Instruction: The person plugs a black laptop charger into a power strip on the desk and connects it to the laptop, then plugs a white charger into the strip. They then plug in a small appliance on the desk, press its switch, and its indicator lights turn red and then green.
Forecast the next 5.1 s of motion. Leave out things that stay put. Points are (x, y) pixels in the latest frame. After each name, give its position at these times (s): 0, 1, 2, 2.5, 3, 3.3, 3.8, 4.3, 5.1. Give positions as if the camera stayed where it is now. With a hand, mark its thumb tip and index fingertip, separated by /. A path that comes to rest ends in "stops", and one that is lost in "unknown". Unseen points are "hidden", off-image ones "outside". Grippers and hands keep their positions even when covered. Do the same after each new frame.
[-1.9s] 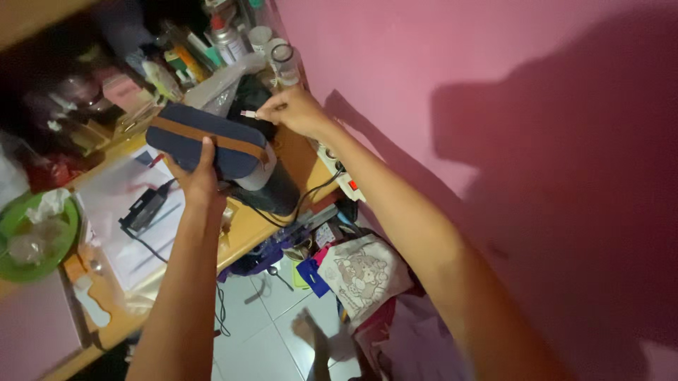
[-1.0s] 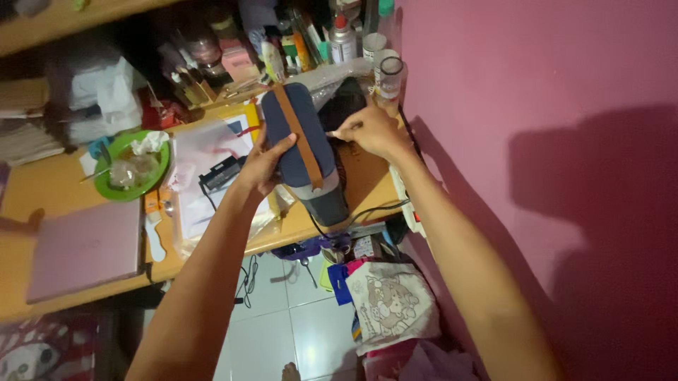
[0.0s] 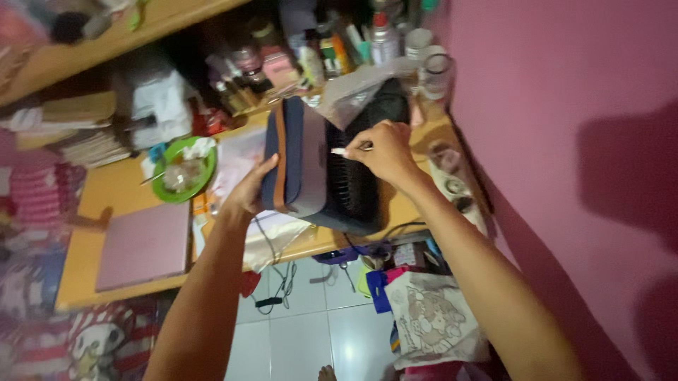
navy mini air cooler with brown strap: (320, 167) (324, 171) (324, 164) (325, 165) (326, 166) (331, 166) (344, 163) (346, 159) (352, 158)
white USB charging cable: (340, 151) (350, 157) (349, 148) (349, 149) (352, 150) (360, 149) (377, 145) (375, 146) (402, 140)
left hand: (276, 156)/(286, 149) (288, 150)/(303, 146) (283, 140)/(299, 144) (282, 143)/(297, 149) (286, 143)/(302, 151) (296, 141)/(310, 143) (318, 136)/(326, 131) (325, 133)/(326, 123) (344, 125)/(316, 109)
right hand: (346, 155)/(351, 152) (339, 162)/(346, 158) (336, 156)/(342, 155) (334, 157)/(341, 158) (336, 157)/(343, 154) (345, 158)/(352, 154) (366, 153)/(371, 144) (377, 158)/(384, 136) (341, 202)/(388, 156)

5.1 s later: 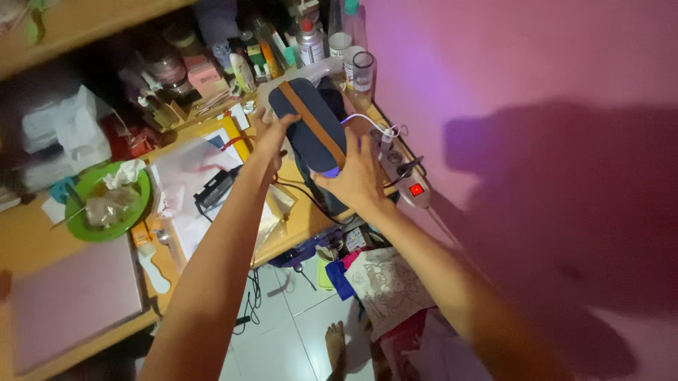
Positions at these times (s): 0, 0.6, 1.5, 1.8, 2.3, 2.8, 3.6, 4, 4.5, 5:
navy mini air cooler with brown strap: (311, 143) (315, 146) (327, 145) stops
left hand: (295, 116)/(262, 108) (296, 111)/(277, 102) (296, 126)/(280, 115) (297, 131)/(274, 124) (298, 130)/(279, 102) (302, 129)/(287, 103) stops
right hand: (316, 179)/(350, 129) (328, 176)/(352, 118) (372, 152)/(357, 100) (380, 145)/(360, 96) (372, 142)/(354, 90) (308, 150)/(326, 97) (330, 154)/(327, 102) (342, 150)/(344, 103) stops

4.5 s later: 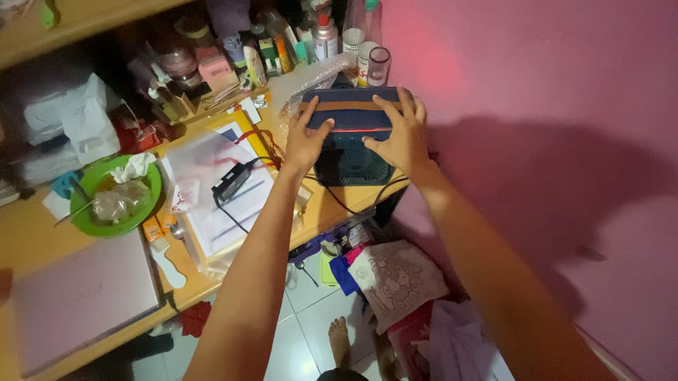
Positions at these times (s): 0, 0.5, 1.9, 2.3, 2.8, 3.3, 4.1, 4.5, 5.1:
navy mini air cooler with brown strap: (354, 135) (352, 136) (344, 130) stops
left hand: (331, 120)/(318, 95) (328, 121)/(314, 97) (301, 117)/(305, 108) (298, 115)/(299, 109) (294, 113)/(299, 106) (293, 110)/(303, 104) (296, 116)/(307, 122) (309, 131)/(301, 116) (314, 117)/(302, 100)
right hand: (367, 144)/(375, 99) (365, 143)/(375, 97) (361, 136)/(409, 99) (360, 132)/(406, 95) (358, 132)/(404, 95) (358, 132)/(403, 94) (382, 137)/(406, 94) (372, 137)/(411, 93) (340, 138)/(360, 99)

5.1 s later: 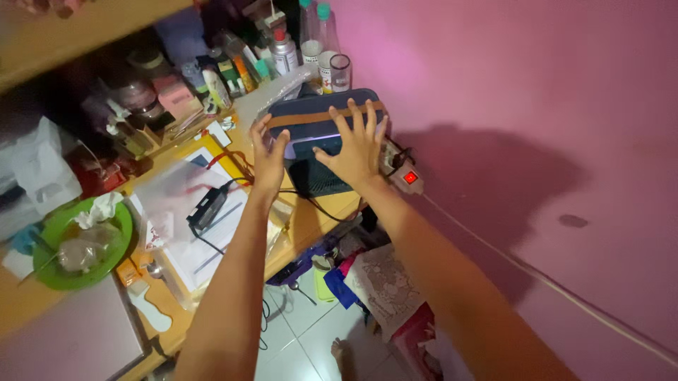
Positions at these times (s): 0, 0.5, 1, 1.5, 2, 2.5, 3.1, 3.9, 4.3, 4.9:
left hand: (286, 135)/(271, 118) (287, 134)/(272, 118) (282, 134)/(266, 115) (269, 162)/(273, 155) (277, 195)/(284, 183) (294, 218)/(285, 210) (319, 241)/(311, 224) (331, 273)/(329, 259) (337, 274)/(352, 280) (337, 310)/(350, 289)
right hand: (317, 153)/(332, 110) (316, 151)/(332, 110) (350, 155)/(338, 106) (367, 181)/(393, 126) (373, 209)/(377, 156) (364, 236)/(373, 182) (366, 261)/(373, 207) (387, 271)/(363, 237) (369, 286)/(352, 270) (346, 339)/(338, 298)

